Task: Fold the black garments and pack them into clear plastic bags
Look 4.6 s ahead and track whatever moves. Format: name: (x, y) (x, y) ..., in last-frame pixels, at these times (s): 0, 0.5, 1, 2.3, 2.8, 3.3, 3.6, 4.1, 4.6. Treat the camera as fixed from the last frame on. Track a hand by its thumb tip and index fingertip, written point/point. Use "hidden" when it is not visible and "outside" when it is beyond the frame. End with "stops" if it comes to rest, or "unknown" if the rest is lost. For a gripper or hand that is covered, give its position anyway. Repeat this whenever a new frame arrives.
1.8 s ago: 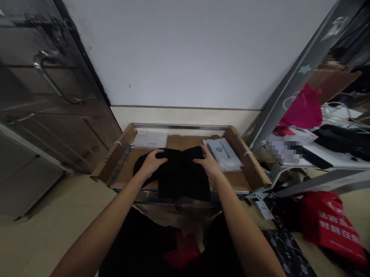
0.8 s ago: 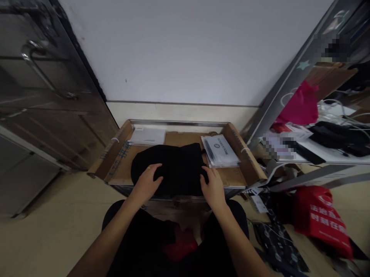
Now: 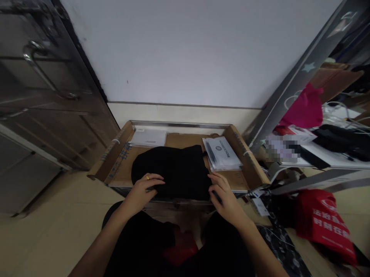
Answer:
clear plastic bag with logo: (221, 153) (221, 153) (221, 153) (221, 153) (221, 153) (221, 153) (222, 152) (224, 149) (191, 147)
left hand: (153, 190)/(165, 184) (163, 149)/(163, 149) (186, 165)/(185, 160) (156, 162)/(159, 159) unknown
right hand: (213, 193)/(209, 194) (204, 142)/(200, 141) (201, 146)/(193, 138) (187, 162)/(189, 152) (190, 161)/(188, 153) (203, 163)/(198, 162) (222, 168)/(225, 168) (222, 161)/(222, 166) (193, 155)/(196, 158)

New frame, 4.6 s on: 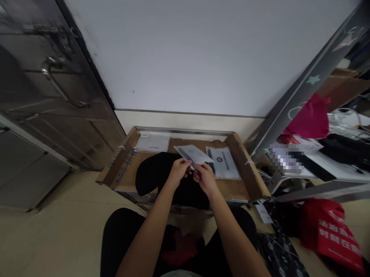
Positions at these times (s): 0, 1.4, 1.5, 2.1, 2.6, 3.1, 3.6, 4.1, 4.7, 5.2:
clear plastic bag with logo: (193, 155) (191, 155) (191, 158) (191, 157) (192, 158) (192, 158) (209, 154) (202, 155) (182, 150) (150, 141)
left hand: (193, 162)/(190, 166) (174, 141)/(173, 142) (174, 142)/(173, 142) (174, 153)/(173, 150) (184, 155)/(184, 159) (187, 160)/(184, 157) (177, 161)/(174, 161) (175, 163)/(171, 172) (174, 155)/(170, 160) (154, 146)/(150, 145)
right hand: (194, 165)/(197, 167) (205, 160)/(196, 158) (203, 160)/(197, 159) (203, 162)/(202, 156) (202, 163)/(202, 156) (208, 161)/(203, 156) (218, 163)/(216, 157) (212, 162)/(207, 159) stops

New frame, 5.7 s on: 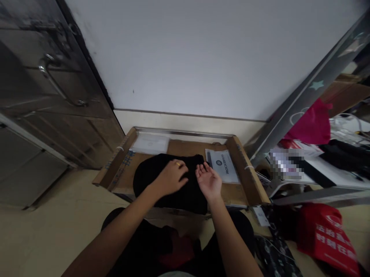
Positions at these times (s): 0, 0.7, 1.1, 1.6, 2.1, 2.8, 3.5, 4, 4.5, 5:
black garment: (171, 181) (175, 189) (178, 177) (174, 185) (173, 185) (172, 184) (175, 183) stops
left hand: (184, 177)/(185, 172) (181, 169)/(188, 165) (171, 145)/(170, 137) (161, 177)/(161, 173) (159, 181)/(157, 173) (150, 199)/(166, 193) (162, 167)/(162, 171) (167, 166)/(165, 161) (174, 176)/(178, 168) (146, 167)/(147, 167)
right hand: (209, 168)/(207, 164) (201, 168)/(200, 162) (196, 170)/(197, 164) (203, 179)/(204, 175) (204, 185)/(204, 178) (211, 217)/(198, 205) (205, 170)/(205, 172) (201, 160)/(200, 155) (198, 163)/(195, 150) (195, 162)/(197, 156)

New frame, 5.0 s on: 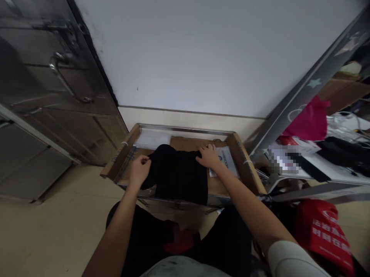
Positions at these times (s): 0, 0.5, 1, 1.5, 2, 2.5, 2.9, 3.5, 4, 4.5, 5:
clear plastic bag with logo: (226, 160) (226, 160) (226, 160) (226, 160) (221, 158) (219, 153) (219, 152) (192, 151) (192, 150) (192, 152) (190, 154)
left hand: (149, 161)/(151, 161) (161, 160)/(164, 154) (168, 163)/(168, 154) (167, 163)/(168, 155) (166, 162)/(168, 155) (166, 162)/(168, 155) (166, 162)/(168, 155) (167, 163)/(168, 156) (183, 167)/(187, 164) (185, 167)/(185, 168) (175, 153)/(177, 153)
right hand: (197, 157)/(199, 152) (194, 158)/(194, 149) (190, 167)/(191, 157) (217, 174)/(222, 168) (219, 174)/(227, 168) (215, 165)/(225, 160) (219, 162)/(226, 155) (191, 163)/(190, 159) (191, 164)/(190, 159) (192, 165)/(194, 156) (192, 167)/(196, 153)

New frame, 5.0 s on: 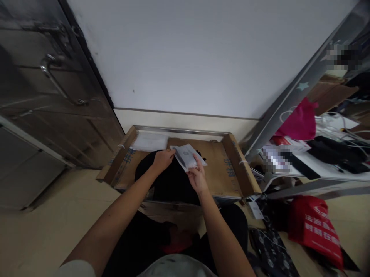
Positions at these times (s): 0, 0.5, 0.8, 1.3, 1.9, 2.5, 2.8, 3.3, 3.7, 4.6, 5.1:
clear plastic bag with logo: (187, 156) (184, 155) (185, 155) (187, 156) (182, 154) (208, 146) (197, 148) (166, 145) (150, 140) stops
left hand: (173, 155)/(175, 155) (170, 150)/(167, 145) (177, 157)/(172, 154) (183, 152)/(181, 158) (181, 161)/(178, 157) (181, 172)/(178, 174) (177, 165)/(174, 169) (164, 151)/(160, 153) (151, 145)/(147, 145) (165, 155)/(162, 151) (165, 155)/(161, 150)
right hand: (189, 169)/(193, 155) (190, 167)/(192, 157) (190, 167)/(192, 156) (190, 169)/(191, 156) (192, 162)/(193, 155) (215, 154)/(220, 147) (211, 156)/(213, 150) (207, 158)/(205, 154) (211, 166)/(209, 165) stops

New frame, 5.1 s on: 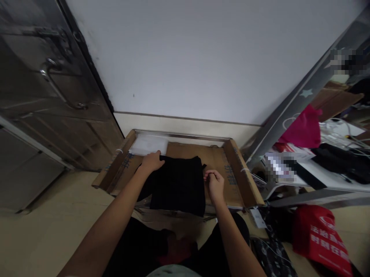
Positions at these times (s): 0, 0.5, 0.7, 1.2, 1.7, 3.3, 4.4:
black garment: (173, 182) (174, 183) (173, 183) (172, 181) (172, 183) (171, 190) (173, 186)
left hand: (163, 161)/(160, 155) (164, 161)/(162, 159) (164, 161)/(162, 156) (190, 189)/(192, 186) (182, 173)/(188, 167) (148, 191)/(159, 181) (161, 159)/(162, 162)
right hand: (209, 174)/(206, 173) (209, 174)/(206, 173) (209, 174)/(206, 173) (209, 175)/(206, 174) (199, 175)/(200, 168) (212, 205)/(206, 187) (200, 159)/(199, 160)

